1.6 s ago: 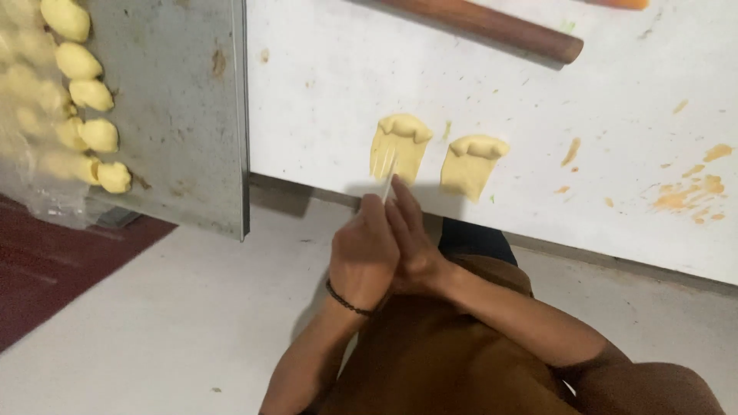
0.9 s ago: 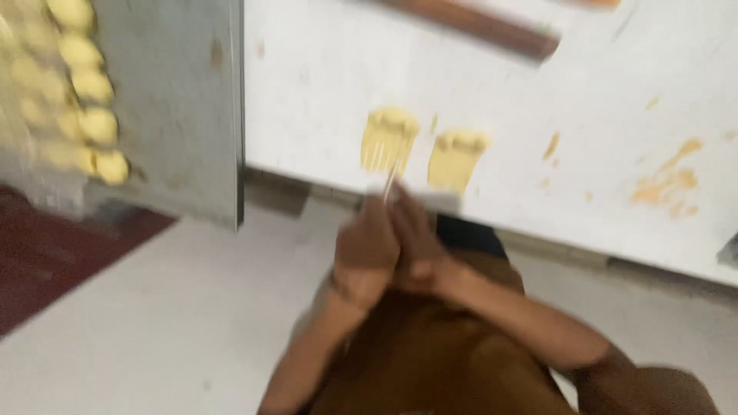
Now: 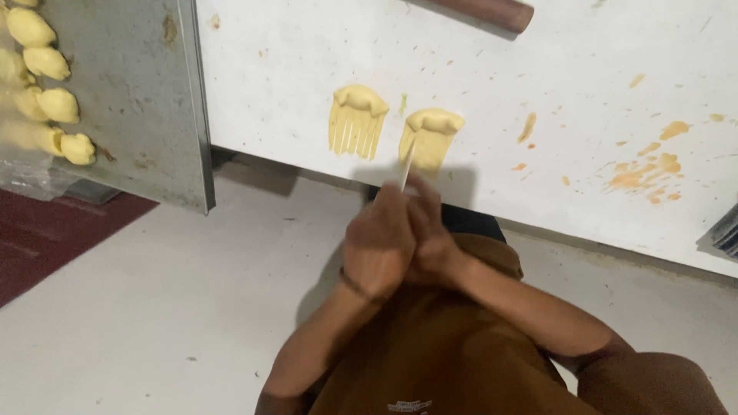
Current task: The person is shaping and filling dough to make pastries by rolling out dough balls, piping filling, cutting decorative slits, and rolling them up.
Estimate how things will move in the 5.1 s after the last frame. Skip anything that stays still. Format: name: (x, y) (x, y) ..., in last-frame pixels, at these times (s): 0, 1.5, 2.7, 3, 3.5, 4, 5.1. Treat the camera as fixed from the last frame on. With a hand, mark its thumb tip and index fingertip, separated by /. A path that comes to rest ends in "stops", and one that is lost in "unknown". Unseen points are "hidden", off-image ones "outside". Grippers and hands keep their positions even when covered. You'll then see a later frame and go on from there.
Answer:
white plastic dough scraper: (407, 168) (345, 196) (275, 33) stops
slit filled yellow pastry: (430, 137) (430, 137) (431, 134) (429, 138) (438, 124) (431, 134) (433, 132)
left hand: (402, 203)/(399, 209) (336, 214)/(336, 219) (413, 139)/(423, 131) (406, 124)/(413, 116) (427, 95)/(434, 89) (395, 148)/(402, 147) (414, 121)/(420, 103)
right hand: (371, 259)/(382, 204) (432, 254)/(438, 226) (418, 164)/(437, 140) (453, 144)/(460, 130) (451, 112)/(463, 110) (446, 157)/(448, 144) (466, 131)/(473, 116)

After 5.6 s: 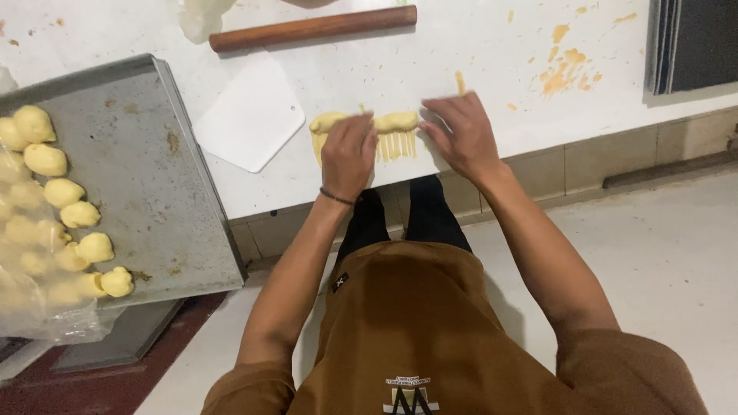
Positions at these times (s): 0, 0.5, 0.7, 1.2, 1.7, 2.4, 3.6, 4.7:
slit filled yellow pastry: (395, 128) (395, 139) (398, 149) (397, 163) (394, 168) outside outside outside
left hand: (381, 129)/(375, 125) (376, 138)/(380, 128) (382, 155)/(384, 151) (386, 175)/(378, 166) (390, 172)/(395, 138) outside outside outside
right hand: (416, 123)/(421, 113) (415, 132)/(415, 127) (410, 154)/(414, 147) (410, 176)/(420, 164) (393, 171)/(391, 143) outside outside outside

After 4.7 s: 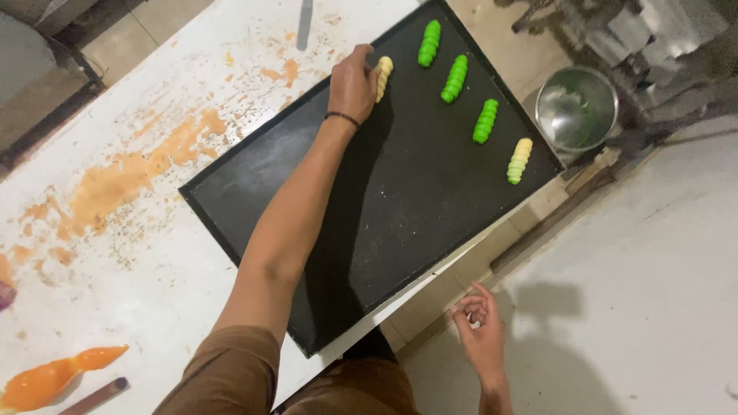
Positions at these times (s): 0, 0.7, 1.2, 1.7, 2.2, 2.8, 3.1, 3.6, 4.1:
left hand: (371, 67)/(371, 50) outside outside outside outside outside outside outside outside
right hand: (456, 307)/(470, 282) outside outside outside outside outside outside outside outside

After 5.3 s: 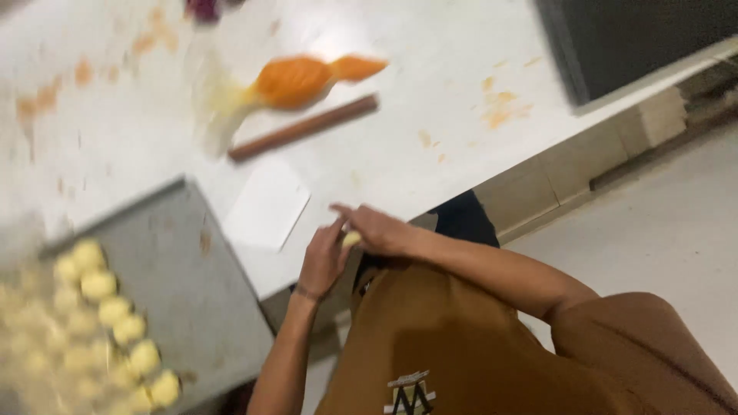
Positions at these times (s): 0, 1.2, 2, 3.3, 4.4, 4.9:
slit filled yellow pastry: (352, 239) outside outside hidden hidden hidden
yellow dough ball: (144, 357) (144, 357) (144, 357) (144, 357) (332, 270) (404, 221)
yellow dough ball: (165, 388) (165, 388) (165, 388) (165, 388) (165, 388) (180, 377)
left hand: (353, 242)/(347, 215) outside outside (184, 353)/(158, 364) (215, 349)/(192, 349) (201, 377)/(163, 372)
right hand: (350, 243)/(333, 204) outside outside (393, 244)/(385, 231) (334, 264)/(319, 262) (402, 229)/(402, 206)

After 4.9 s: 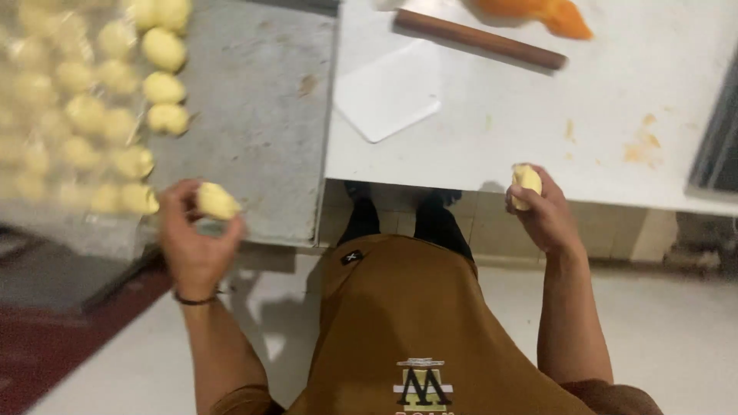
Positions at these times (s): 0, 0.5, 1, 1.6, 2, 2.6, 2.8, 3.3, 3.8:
white plastic dough scraper: (387, 91) (387, 91) (387, 91) (387, 91) (387, 91) (387, 91) (387, 91) (386, 51) (374, 24)
yellow dough ball: (526, 184) (527, 154) (525, 151) (501, 166) (515, 135) (523, 127) (525, 124) (517, 137) (533, 129)
yellow dough ball: (216, 202) (462, 134) (433, 139) (434, 162) (445, 127) (446, 125) (446, 124) (429, 132) (424, 134)
left hand: (236, 215)/(206, 185) (483, 137)/(485, 112) (462, 140)/(456, 130) (451, 162)/(452, 145) (477, 133)/(465, 104) (492, 146)/(480, 98) (497, 152)/(487, 102) (408, 107)/(386, 71) (444, 27)/(454, 16)
right hand: (515, 191)/(520, 171) (507, 133)/(532, 132) (514, 140)/(525, 142) (501, 160)/(512, 168) (499, 137)/(546, 113) (492, 150)/(532, 114) (490, 157)/(510, 117) (419, 175)/(430, 132) (498, 167)/(522, 118)

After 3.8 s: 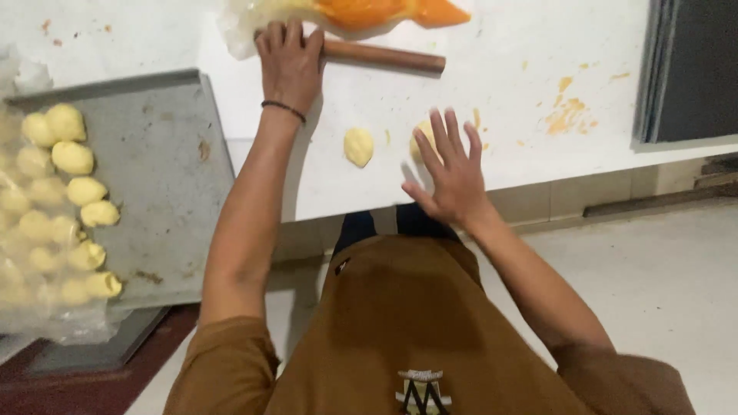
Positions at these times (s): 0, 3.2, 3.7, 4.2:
yellow dough ball: (423, 141) (410, 95) stops
wooden rolling pin: (352, 52) hidden (396, 49) (393, 109)

